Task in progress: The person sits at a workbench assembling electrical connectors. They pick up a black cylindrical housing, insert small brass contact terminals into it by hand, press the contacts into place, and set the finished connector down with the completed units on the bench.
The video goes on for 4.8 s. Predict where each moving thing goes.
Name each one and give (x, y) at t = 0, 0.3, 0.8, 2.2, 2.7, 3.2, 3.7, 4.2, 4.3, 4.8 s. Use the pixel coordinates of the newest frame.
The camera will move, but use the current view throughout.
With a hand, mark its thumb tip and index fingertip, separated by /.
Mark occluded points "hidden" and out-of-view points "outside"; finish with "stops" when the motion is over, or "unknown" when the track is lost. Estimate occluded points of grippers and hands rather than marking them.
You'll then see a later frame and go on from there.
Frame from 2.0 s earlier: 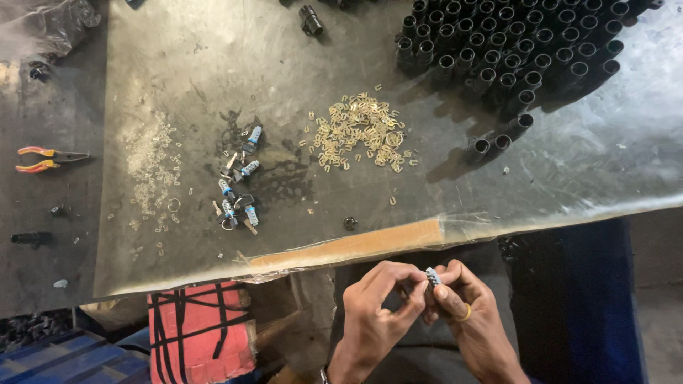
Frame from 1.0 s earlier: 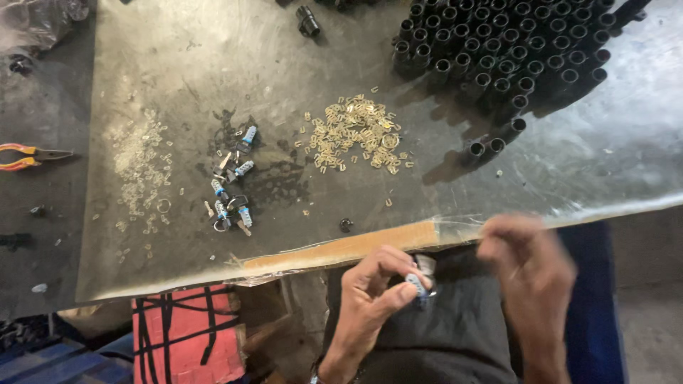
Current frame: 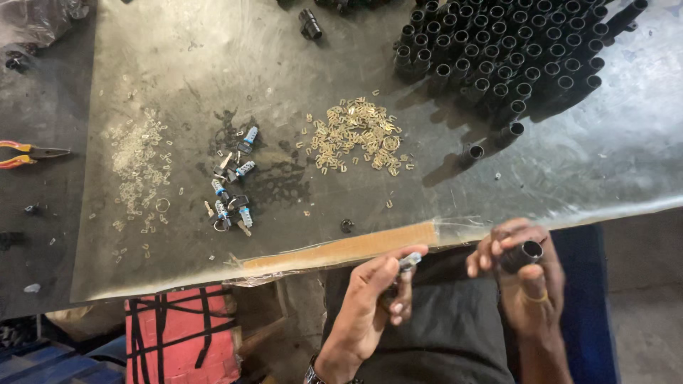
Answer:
silver and blue lock cylinder with keys: (409, 261) (409, 278) (431, 293) hidden hidden hidden hidden hidden hidden hidden
silver and blue lock cylinder with keys: (245, 217) (245, 217) (245, 217) (245, 217) (261, 197) (303, 192) (430, 276) (436, 268) (436, 270) (429, 283)
black cylindrical housing: (522, 255) (476, 278) (467, 294) hidden hidden hidden hidden hidden hidden hidden
small U-shaped brass clip: (388, 203) (388, 203) (388, 203) (388, 203) (388, 203) (388, 203) (388, 196) (399, 270) (409, 270) (425, 278)
left hand: (400, 268)/(419, 255) (395, 279)/(423, 275) (417, 298)/(426, 326) (260, 227)/(241, 222) (260, 208)/(251, 209) (307, 197)/(297, 192) (415, 243)/(390, 198) (396, 276)/(395, 267) (405, 280)/(405, 267) (418, 285)/(417, 273)
right hand: (533, 269)/(507, 247) (484, 293)/(477, 266) (488, 275)/(482, 282) (548, 278)/(548, 278) (427, 278)/(426, 269) (417, 272)/(422, 260) (421, 277)/(408, 277) (439, 280)/(419, 262) (438, 281)/(421, 265) (437, 296)/(425, 292)

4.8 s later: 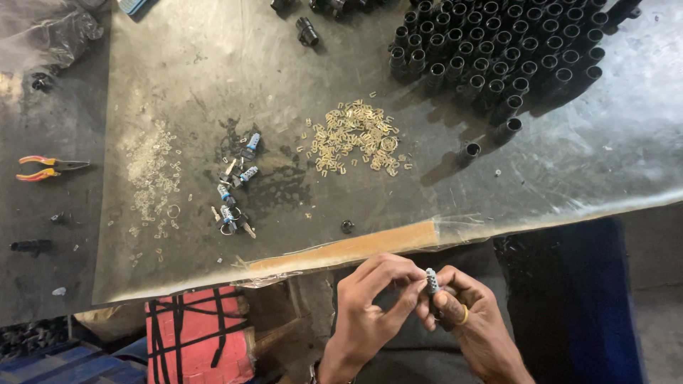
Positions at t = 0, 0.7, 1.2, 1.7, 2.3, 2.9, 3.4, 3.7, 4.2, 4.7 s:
silver and blue lock cylinder with keys: (431, 282) (431, 283) (371, 301) (363, 288) (384, 264) (400, 276) (441, 293) (450, 300) hidden hidden
black cylindrical housing: (470, 153) (470, 153) (470, 153) (470, 153) (489, 167) (487, 268) (472, 294) (482, 297) hidden hidden
left hand: (418, 284)/(416, 272) (422, 287)/(417, 279) (371, 301)/(372, 289) (364, 291)/(366, 284) (373, 267)/(398, 256) (382, 286)/(398, 318) (432, 299)/(432, 326) (439, 312)/(420, 314) (470, 332)/(469, 301) (261, 182)/(254, 177)
right hand: (440, 295)/(429, 291) (436, 298)/(428, 295) (410, 292)/(406, 271) (407, 176)/(408, 153) (475, 165)/(495, 155) (509, 277)/(479, 257) (489, 280)/(484, 279) (484, 280)/(480, 287) (508, 286)/(500, 296) (545, 271)/(540, 269)

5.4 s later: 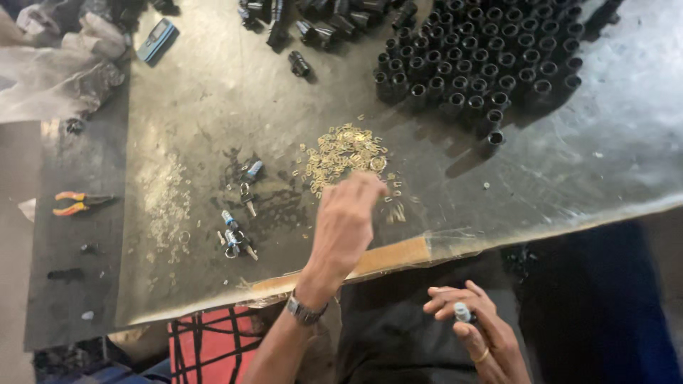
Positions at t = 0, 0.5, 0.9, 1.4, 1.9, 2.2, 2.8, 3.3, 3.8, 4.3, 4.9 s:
silver and blue lock cylinder with keys: (462, 313) (454, 293) (446, 289) (454, 286) (451, 291) (446, 291) (440, 300) (435, 303) (430, 304) (432, 322) (390, 279)
left hand: (364, 204)/(383, 183) (384, 249)/(389, 226) (406, 238)/(408, 221) (348, 228)/(352, 214) (354, 247)/(366, 223) (369, 288)/(359, 261) (405, 301)/(408, 289) (403, 302)/(400, 292) (415, 306)/(408, 294) (421, 322)/(425, 308) (391, 285)/(394, 269)
right hand: (463, 320)/(445, 318) (455, 304)/(447, 280) (449, 300)/(436, 283) (456, 297)/(444, 281) (453, 299)/(439, 286) (444, 302)/(435, 286) (443, 315)/(448, 307) (439, 317)/(448, 310) (439, 320)/(447, 312) (439, 342)/(444, 330) (500, 154)/(534, 127)

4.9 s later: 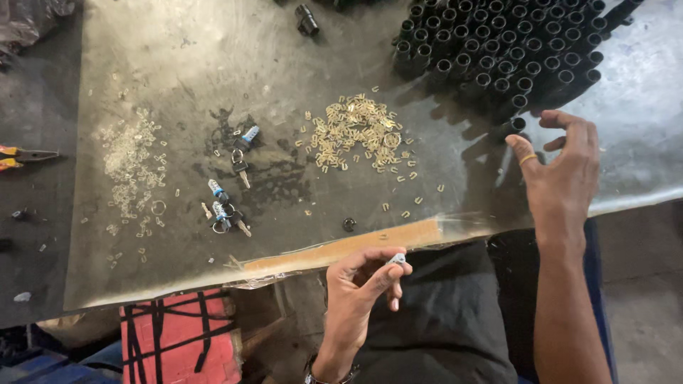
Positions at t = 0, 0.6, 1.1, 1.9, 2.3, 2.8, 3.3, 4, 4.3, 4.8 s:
silver and blue lock cylinder with keys: (396, 261) (414, 275) (411, 271) (284, 347) (383, 274) (449, 286) (422, 275) (429, 280) (424, 287) (428, 286)
left hand: (397, 267)/(398, 251) (407, 277)/(399, 270) (394, 291)/(408, 303) (329, 293)/(328, 293) (376, 297)/(378, 308) (316, 240)/(324, 204) (333, 270)/(325, 250) (321, 235)/(319, 218) (327, 240)/(322, 232) (326, 231)/(326, 219)
right hand: (507, 142)/(543, 119) (418, 286)/(415, 272) (415, 281)/(409, 270) (409, 262)/(369, 231) (400, 277)/(380, 262) (452, 300)/(440, 286) (425, 282)/(420, 280) (422, 292)/(426, 282) (418, 300)/(423, 291) (424, 299)/(428, 290)

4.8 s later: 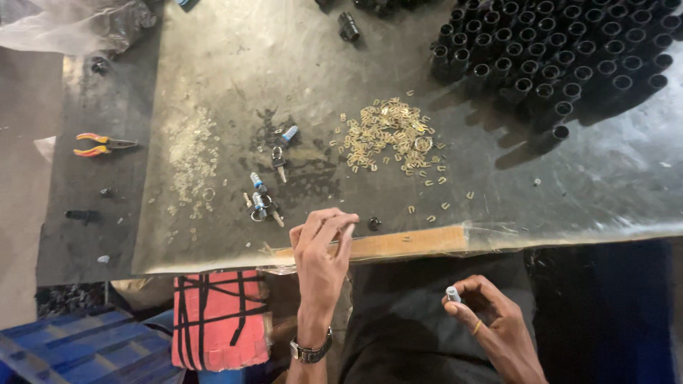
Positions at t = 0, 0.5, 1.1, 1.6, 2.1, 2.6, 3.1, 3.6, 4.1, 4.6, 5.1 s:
silver and blue lock cylinder with keys: (454, 294) (447, 291) (426, 293) (434, 281) (433, 279) (422, 283) (424, 281) (421, 282) (424, 276) stops
translucent plastic sheet: (380, 140) (380, 140) (380, 140) (380, 140) (341, 130) (330, 135) (343, 129) (340, 130) (337, 131) (348, 124) (348, 122)
left hand: (352, 228)/(352, 217) (259, 238)/(260, 228) (235, 267)/(229, 252) (249, 263)/(228, 256) (149, 259)/(134, 263) (95, 208)/(109, 204) (194, 223)/(207, 212) (210, 214)/(200, 177) (203, 209)/(199, 172) (210, 201)/(213, 179) (226, 197)/(228, 183)
right hand: (448, 307)/(454, 298) (449, 303)/(447, 291) (430, 306)/(429, 292) (437, 291)/(435, 281) (434, 286)/(433, 278) (422, 293)/(418, 279) (426, 291)/(423, 280) (425, 293)/(421, 284) (427, 288)/(424, 279) stops

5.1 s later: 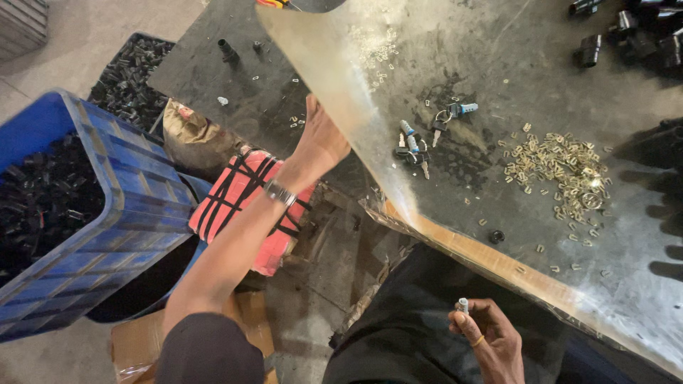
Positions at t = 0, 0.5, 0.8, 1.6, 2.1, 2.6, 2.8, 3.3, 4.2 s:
silver and blue lock cylinder with keys: (462, 306) (468, 304) (469, 301) (470, 301) (466, 307) (468, 305) (465, 305) (457, 292) (445, 248)
left hand: (351, 123)/(361, 111) (340, 207)/(351, 184) (344, 201)/(349, 190) (336, 149)/(338, 147) (330, 147)/(338, 138) (321, 167)/(327, 159) (328, 180)/(330, 166) (326, 189)/(328, 181) (402, 249)/(408, 239)
right hand: (461, 315)/(460, 308) (465, 314)/(465, 305) (465, 310)/(465, 301) (465, 310)/(465, 301) (461, 315)/(461, 306) (464, 314)/(463, 306) (460, 314)/(459, 306) (457, 301)/(444, 304) (413, 246)/(413, 246)

